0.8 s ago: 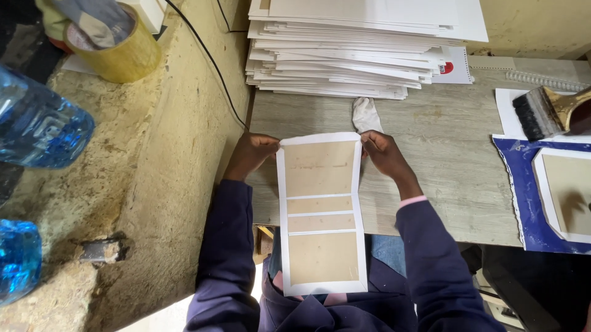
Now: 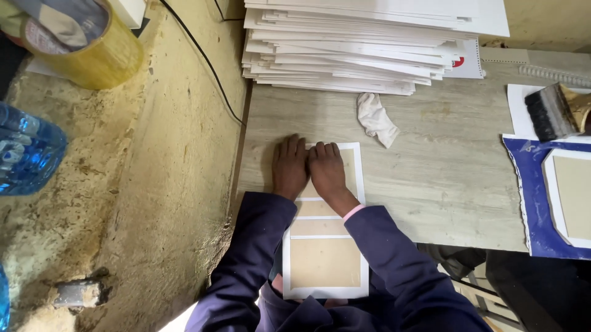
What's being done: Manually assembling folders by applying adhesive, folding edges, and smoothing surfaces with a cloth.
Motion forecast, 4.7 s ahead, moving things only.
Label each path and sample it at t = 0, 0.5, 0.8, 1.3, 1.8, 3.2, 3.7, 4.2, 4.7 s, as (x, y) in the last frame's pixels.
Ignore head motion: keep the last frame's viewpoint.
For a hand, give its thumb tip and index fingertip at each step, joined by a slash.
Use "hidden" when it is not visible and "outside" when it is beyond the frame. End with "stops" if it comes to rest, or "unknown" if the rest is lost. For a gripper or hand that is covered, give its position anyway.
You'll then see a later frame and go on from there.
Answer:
white paper-covered cardboard folder: (324, 219) (325, 221) (326, 218) (324, 221) (333, 229) (343, 166) stops
crumpled white cloth: (376, 119) (376, 119) (312, 128) (356, 136) (395, 151) (353, 127) (362, 171) (341, 146) (333, 112)
left hand: (306, 153)/(303, 145) (305, 156)/(309, 145) (307, 157)/(310, 154) (302, 162)/(304, 159) (293, 233)/(293, 223) (339, 170)/(320, 147) (327, 164)/(317, 147) (321, 164)/(316, 148) (318, 170)/(317, 148)
right hand: (309, 158)/(314, 153) (342, 146)/(350, 140) (319, 140)/(320, 139) (358, 146)/(360, 147) (390, 158)/(390, 159) (351, 140)/(350, 143) (363, 191)/(361, 192) (345, 162)/(344, 164) (336, 126)/(336, 128)

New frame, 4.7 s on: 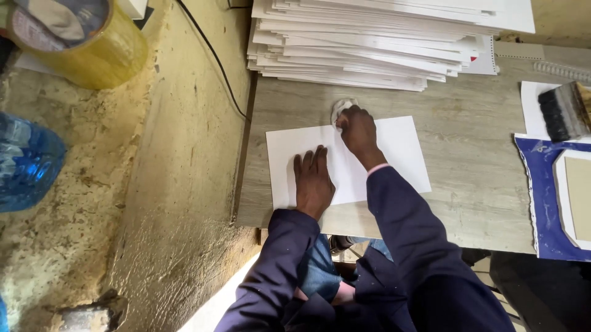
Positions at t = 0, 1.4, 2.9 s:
crumpled white cloth: (343, 111) (375, 136) hidden
left hand: (324, 169)/(324, 146) (327, 165)/(325, 151) (342, 168)/(327, 153)
right hand: (343, 123)/(342, 125) (367, 139)/(371, 142) (405, 126)/(411, 132)

